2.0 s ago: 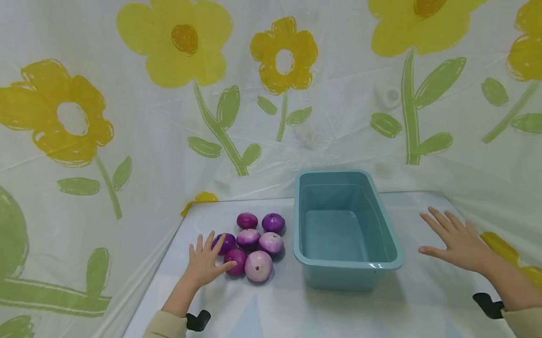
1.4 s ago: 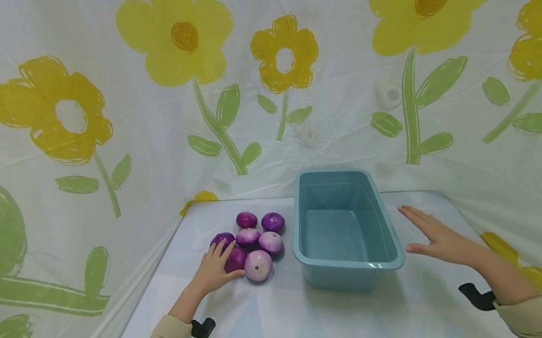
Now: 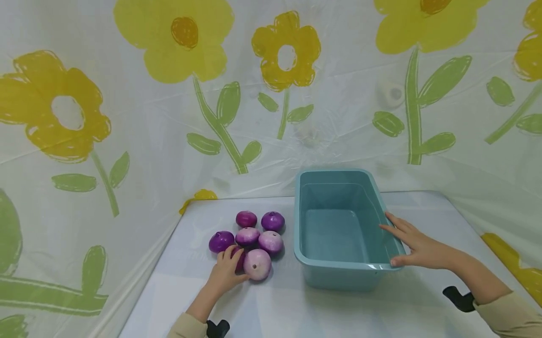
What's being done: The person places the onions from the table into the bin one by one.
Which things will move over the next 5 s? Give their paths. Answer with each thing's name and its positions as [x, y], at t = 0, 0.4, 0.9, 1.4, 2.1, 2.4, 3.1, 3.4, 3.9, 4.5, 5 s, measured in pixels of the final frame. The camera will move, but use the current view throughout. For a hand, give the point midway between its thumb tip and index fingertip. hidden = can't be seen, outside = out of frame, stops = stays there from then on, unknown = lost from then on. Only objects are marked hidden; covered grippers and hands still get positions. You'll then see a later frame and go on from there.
magenta onion: [238, 259] [237, 258] [238, 257] [233, 244] [234, 216] [242, 203] [273, 182] [295, 184] [320, 198] [352, 260] [352, 260]
left hand: [244, 264] [241, 259] [241, 259] [231, 245] [233, 214] [240, 200] [275, 178] [298, 179] [324, 195] [328, 206] [321, 204]

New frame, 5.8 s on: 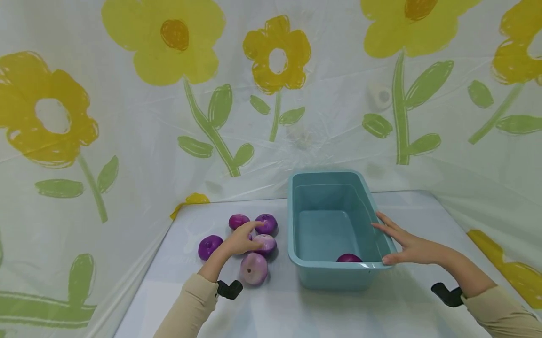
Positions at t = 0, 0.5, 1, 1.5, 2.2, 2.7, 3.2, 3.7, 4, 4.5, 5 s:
large pale purple onion: [254, 269] [254, 269] [260, 267] [261, 265] [254, 247] [252, 225] [257, 199] [272, 183] [284, 182] [310, 190] [321, 202]
left hand: [263, 235] [252, 261] [258, 269] [259, 267] [252, 249] [250, 226] [256, 201] [271, 185] [283, 184] [309, 190] [321, 203]

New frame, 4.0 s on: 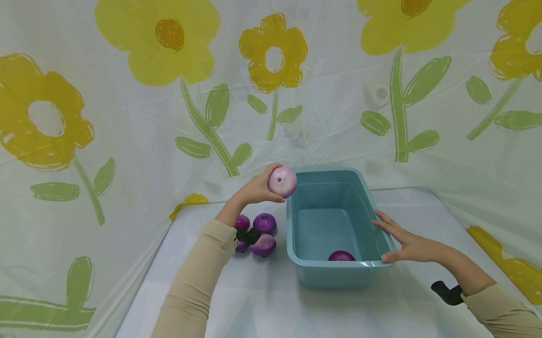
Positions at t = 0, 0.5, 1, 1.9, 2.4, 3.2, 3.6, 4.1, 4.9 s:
large pale purple onion: [282, 182] [308, 189] [319, 201] [334, 242] stops
pale purple onion: [263, 245] [263, 245] [263, 245] [263, 245] [263, 245] [263, 245] [269, 250] [265, 249] [258, 221]
left hand: [281, 183] [307, 189] [320, 202] [294, 196] [267, 204] [266, 233] [272, 247] [268, 249] [259, 220]

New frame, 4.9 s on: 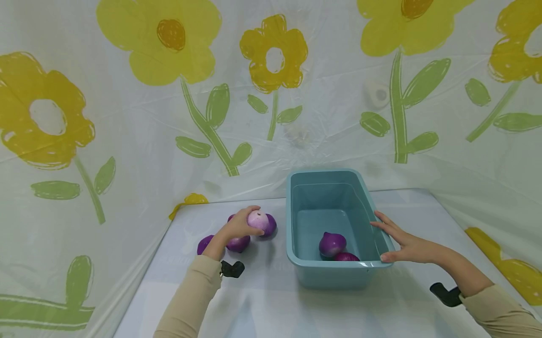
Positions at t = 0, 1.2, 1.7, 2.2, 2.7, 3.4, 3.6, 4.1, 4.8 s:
pale purple onion: [257, 221] [284, 177] [308, 176] [330, 184] [340, 213] stops
left hand: [259, 220] [278, 178] [303, 179] [321, 188] [321, 192] [278, 195] [263, 201] [242, 227] [241, 237]

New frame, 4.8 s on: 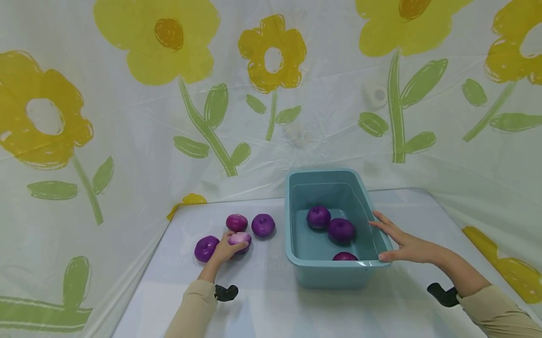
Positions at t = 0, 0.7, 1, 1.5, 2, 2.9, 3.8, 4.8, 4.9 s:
pale purple onion: [240, 241] [234, 230] [232, 221] [237, 198] [261, 180] [307, 257] stops
left hand: [237, 238] [232, 228] [230, 218] [236, 196] [260, 179] [308, 192] [266, 195] [207, 234] [207, 238]

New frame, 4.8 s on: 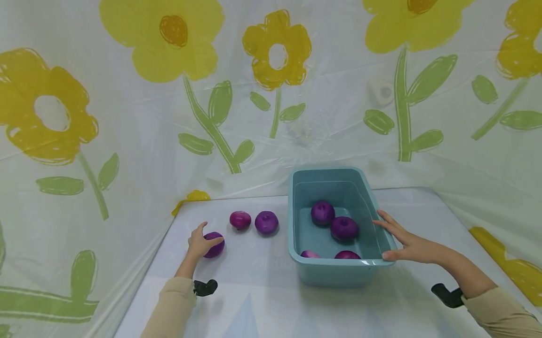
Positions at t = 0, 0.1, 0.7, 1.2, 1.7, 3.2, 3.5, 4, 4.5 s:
dark purple onion: [213, 244] [213, 244] [215, 243] [213, 235] [220, 215] [311, 196] [313, 208] [315, 229] [315, 229]
left hand: [210, 231] [211, 235] [213, 242] [211, 233] [219, 213] [311, 194] [313, 200] [298, 195] [271, 192]

